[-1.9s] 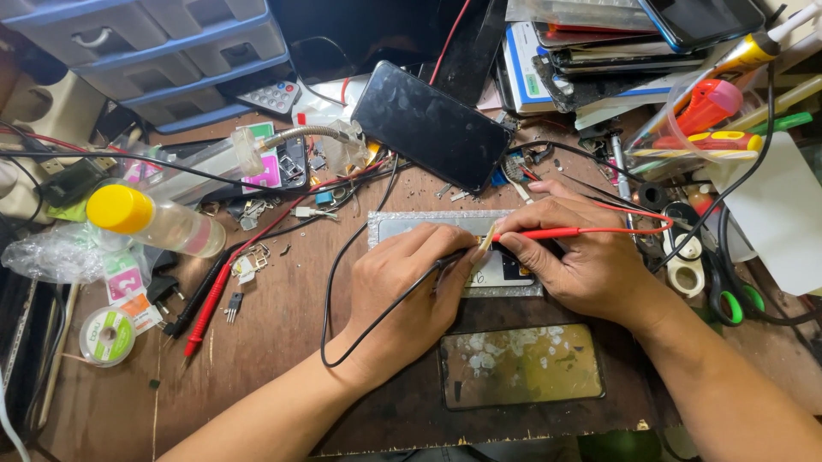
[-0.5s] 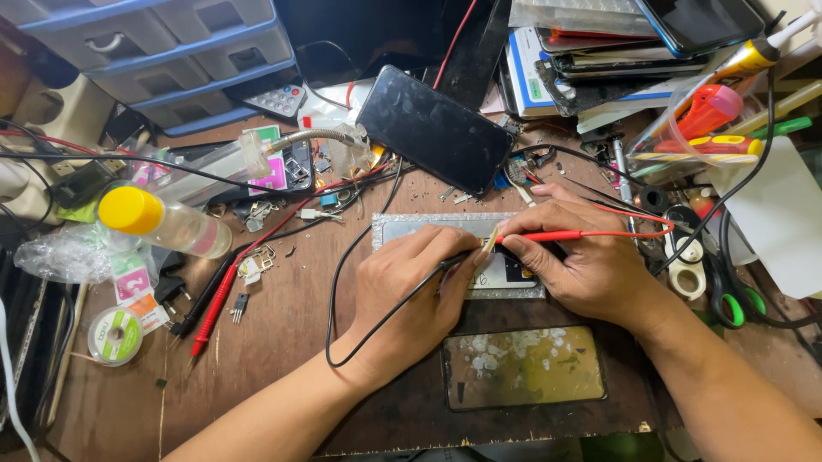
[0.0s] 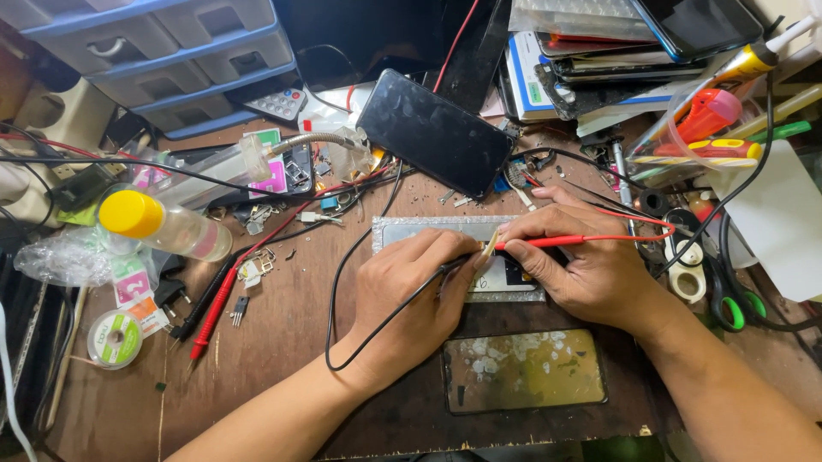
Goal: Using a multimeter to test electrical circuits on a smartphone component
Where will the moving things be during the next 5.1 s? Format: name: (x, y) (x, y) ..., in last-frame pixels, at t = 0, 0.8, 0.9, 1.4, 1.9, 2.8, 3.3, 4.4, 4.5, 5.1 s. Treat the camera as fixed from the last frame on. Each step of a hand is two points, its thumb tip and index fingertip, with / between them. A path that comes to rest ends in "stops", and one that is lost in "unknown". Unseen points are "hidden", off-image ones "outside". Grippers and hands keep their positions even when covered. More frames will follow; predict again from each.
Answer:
red multimeter probe: (541, 243) (587, 235) (594, 231) (578, 232) (571, 235) (566, 237) (575, 232) stops
black multimeter probe: (461, 262) (437, 258) (429, 267) (496, 288) (452, 258) (455, 255) (456, 254) (438, 273) (448, 281) (502, 265)
left hand: (483, 254)/(475, 258) (462, 249)/(463, 244) (462, 255)/(459, 247) (499, 268)/(494, 267) (460, 243)/(447, 250) (465, 246)/(449, 251) (467, 247)/(448, 254) (467, 265)/(463, 254) (476, 276)/(472, 261) (506, 271)/(514, 247)
right hand: (510, 247)/(504, 241) (559, 229)/(544, 231) (562, 227)/(554, 227) (553, 231)/(542, 223) (543, 237)/(536, 228) (538, 239)/(526, 230) (546, 233)/(537, 224) stops

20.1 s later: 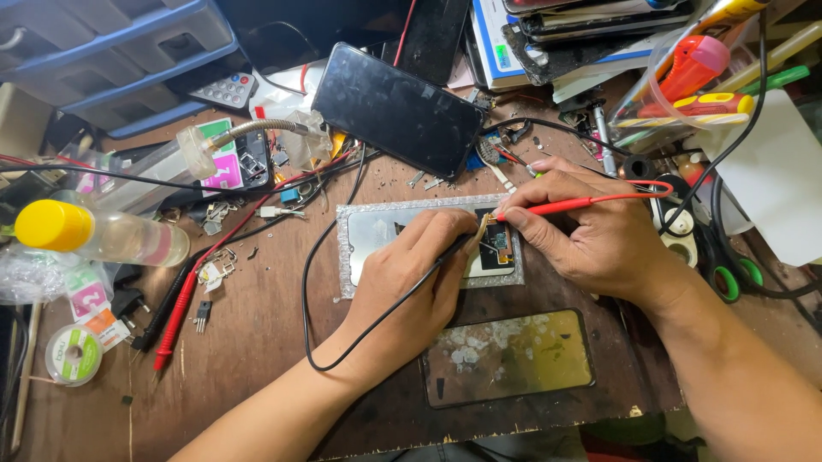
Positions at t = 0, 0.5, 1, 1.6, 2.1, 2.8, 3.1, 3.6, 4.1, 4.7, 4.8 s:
red multimeter probe: (545, 209) (543, 209) (543, 206) (542, 206) (542, 206) (544, 208) (544, 208) (544, 208) (546, 208) (532, 229) (525, 231)
black multimeter probe: (456, 246) (456, 247) (456, 244) (455, 245) (455, 245) (455, 246) (456, 246) (457, 245) (443, 243) (350, 217) (353, 219)
left hand: (469, 243)/(474, 236) (468, 243)/(473, 236) (468, 243)/(472, 234) (469, 243)/(473, 236) (469, 244)/(473, 237) (470, 244)/(471, 238) (470, 244)/(471, 238) (470, 244)/(472, 237) (456, 241)/(461, 231) (375, 208)/(371, 202) (377, 214)/(376, 205)
right hand: (509, 214)/(511, 209) (508, 214)/(512, 209) (507, 212)/(507, 204) (507, 212)/(507, 202) (506, 212)/(503, 205) (508, 213)/(508, 206) (507, 213)/(507, 208) (506, 214)/(508, 212) (514, 212)/(512, 206) (496, 237)/(489, 223) (490, 242)/(482, 222)

